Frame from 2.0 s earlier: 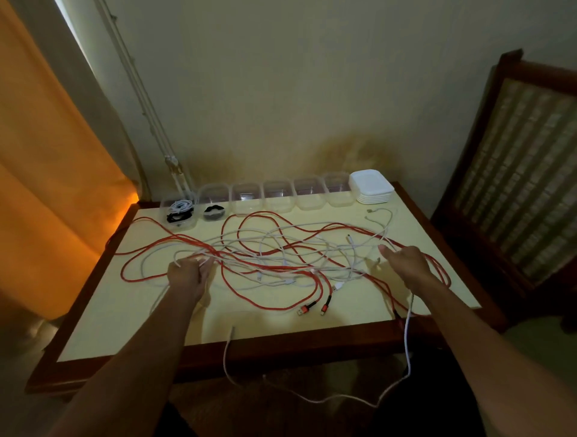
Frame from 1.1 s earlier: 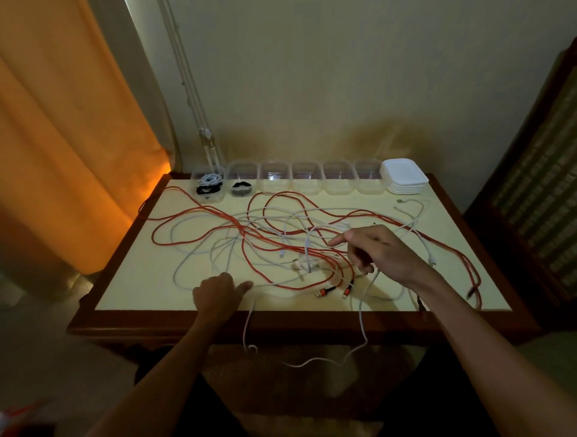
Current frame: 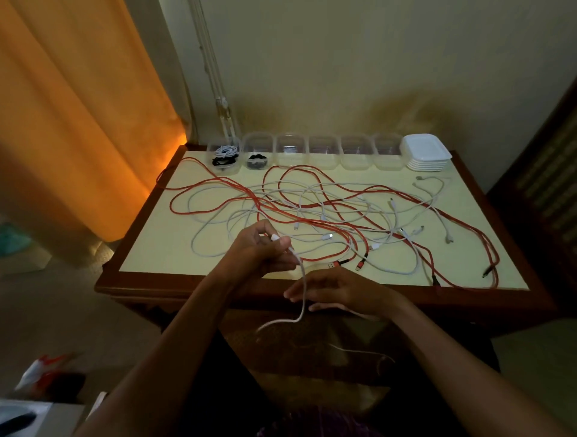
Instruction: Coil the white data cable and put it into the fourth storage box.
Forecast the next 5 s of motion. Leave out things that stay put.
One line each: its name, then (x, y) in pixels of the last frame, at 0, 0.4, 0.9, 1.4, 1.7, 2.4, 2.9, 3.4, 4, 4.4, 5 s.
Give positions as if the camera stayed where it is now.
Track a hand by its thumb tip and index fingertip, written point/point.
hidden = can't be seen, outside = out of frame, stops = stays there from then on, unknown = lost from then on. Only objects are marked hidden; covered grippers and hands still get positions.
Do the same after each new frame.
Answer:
white data cable: (302, 306) (333, 306) (297, 290) (315, 275) (317, 267) (288, 255) (286, 277) (307, 284) (313, 282) (291, 251) (282, 272)
left hand: (289, 241)/(281, 240) (302, 292)/(320, 290) (251, 228)/(260, 222) (305, 278)/(319, 280) (309, 272)/(329, 274) (244, 233)/(243, 240) (275, 245)/(287, 250) (297, 271)/(304, 284) (308, 266)/(312, 271) (257, 234)/(267, 247) (279, 238)/(276, 239)
right hand: (305, 294)/(291, 292) (326, 264)/(317, 266) (314, 307)/(307, 319) (314, 256)/(309, 262) (314, 250)/(329, 255) (317, 282)/(310, 285) (306, 291)/(288, 284) (302, 262)/(307, 252) (315, 246)/(308, 263) (317, 275)/(314, 285) (313, 294)/(311, 290)

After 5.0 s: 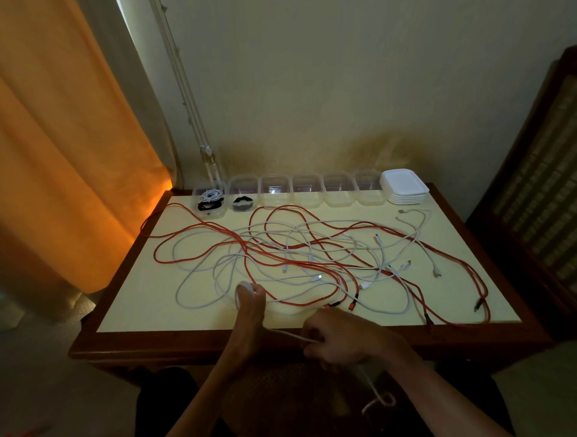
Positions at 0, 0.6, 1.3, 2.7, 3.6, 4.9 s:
white data cable: (270, 326) (300, 322) (297, 322) (306, 319) (304, 311) (316, 354)
left hand: (266, 289)/(263, 289) (286, 295)/(300, 315) (285, 295)/(300, 312) (294, 290)/(294, 321) (301, 296)/(308, 319) (304, 314)/(317, 326)
right hand: (304, 350)/(301, 344) (306, 290)/(297, 296) (300, 309)/(289, 306) (311, 287)/(304, 295) (296, 300)/(312, 320) (319, 309)/(314, 337)

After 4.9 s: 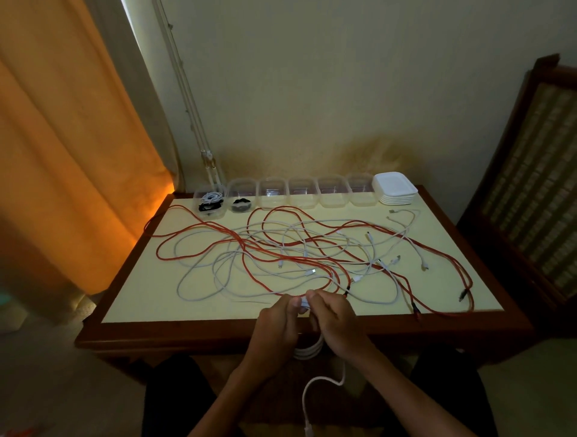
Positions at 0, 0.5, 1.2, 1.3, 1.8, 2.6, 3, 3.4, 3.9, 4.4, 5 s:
white data cable: (307, 332) (311, 370) (309, 336) (306, 333) (309, 327) (296, 327) (301, 332) (302, 339) (312, 336) (300, 312) (275, 292)
left hand: (295, 296)/(308, 308) (296, 331)/(303, 366) (294, 305)/(304, 321) (291, 304)/(299, 318) (300, 314)/(296, 308) (283, 295)/(288, 324) (286, 309)/(288, 319) (290, 316)/(307, 327) (300, 310)/(307, 327) (285, 296)/(282, 304) (257, 270)/(270, 287)
right hand: (309, 291)/(304, 316) (321, 335)/(315, 331) (312, 332)/(304, 308) (312, 326)/(316, 309) (321, 311)/(324, 327) (314, 318)/(306, 312) (311, 316)/(299, 318) (303, 324)/(292, 313) (306, 342)/(303, 311) (322, 316)/(313, 317) (331, 313)/(320, 323)

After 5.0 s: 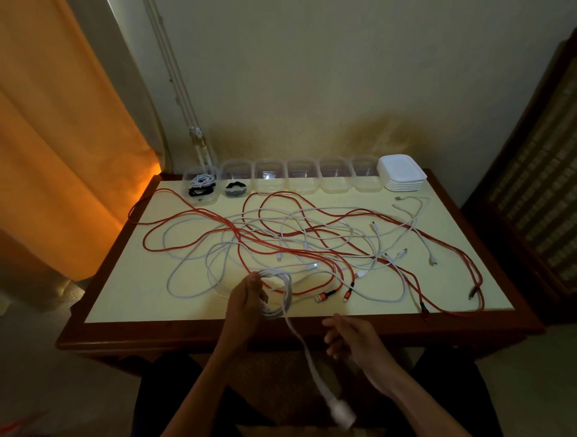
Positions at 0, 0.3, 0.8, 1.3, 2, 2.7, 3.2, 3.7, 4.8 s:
white data cable: (276, 296) (290, 319) (320, 295) (310, 313) (302, 339) (295, 358) (289, 365) (298, 371) (318, 326)
left hand: (255, 272)/(270, 291) (290, 289)/(285, 307) (300, 305)/(302, 327) (284, 328)/(292, 330) (292, 343)/(295, 340) (286, 347)/(292, 334) (273, 346)/(294, 339) (299, 353)/(304, 339) (294, 338)/(302, 334)
right hand: (335, 316)/(323, 326) (318, 305)/(308, 310) (332, 297)/(323, 303) (326, 314)/(315, 316) (312, 343)/(321, 344) (303, 349)/(306, 363) (308, 345)/(302, 341) (304, 357)/(298, 359) (327, 348)/(318, 326)

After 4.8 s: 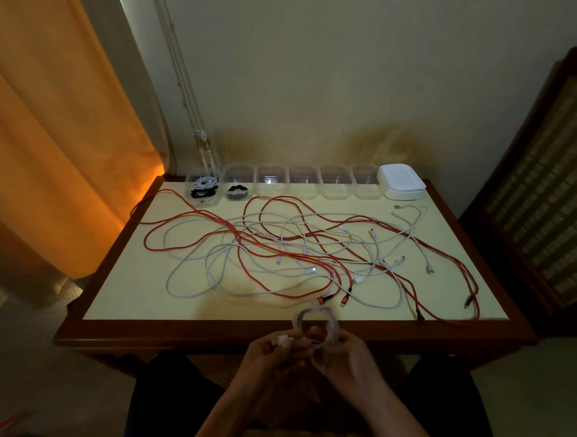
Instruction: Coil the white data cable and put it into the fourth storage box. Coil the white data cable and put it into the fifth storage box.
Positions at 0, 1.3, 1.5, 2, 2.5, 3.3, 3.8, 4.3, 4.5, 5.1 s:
white data cable: (315, 329) (299, 322) (298, 307) (290, 256) (247, 179) (238, 181) stops
white data cable: hidden hidden hidden hidden hidden hidden (218, 263) (230, 261) (245, 246) (293, 192)
left hand: (291, 340)/(299, 336) (287, 297)/(298, 315) (281, 287)/(293, 299) (219, 247)/(216, 237) (222, 245)/(211, 234) (224, 244)/(210, 233) (204, 252)/(203, 249) (206, 267)/(199, 264) (209, 235)/(208, 234) (261, 127)/(272, 122)
right hand: (324, 351)/(315, 329) (305, 321)/(302, 310) (307, 303)/(305, 298) (301, 256)/(303, 248) (250, 171)/(245, 168) (258, 187)/(254, 185) (271, 288)/(269, 277) (275, 275)/(271, 273) (291, 251)/(286, 253) (302, 250)/(296, 228)

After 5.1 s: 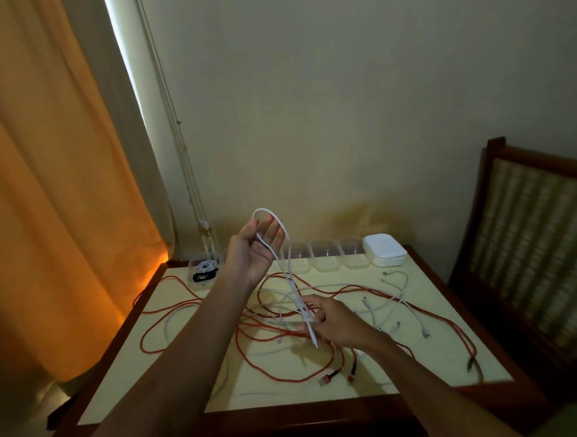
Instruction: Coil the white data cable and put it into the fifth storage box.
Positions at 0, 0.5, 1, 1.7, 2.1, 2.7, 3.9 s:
white data cable: (287, 270) (324, 310) (374, 353) (342, 426) outside outside (321, 389)
left hand: (257, 222)/(266, 217) (291, 269)/(299, 270) (353, 384)/(349, 397) outside outside outside/(314, 432) (311, 362)/(304, 341)
right hand: (300, 323)/(293, 303) (340, 309)/(334, 313) (360, 325)/(360, 334) (414, 373)/(405, 364) (401, 384)/(392, 389) (351, 405)/(344, 420) (324, 395)/(315, 395)

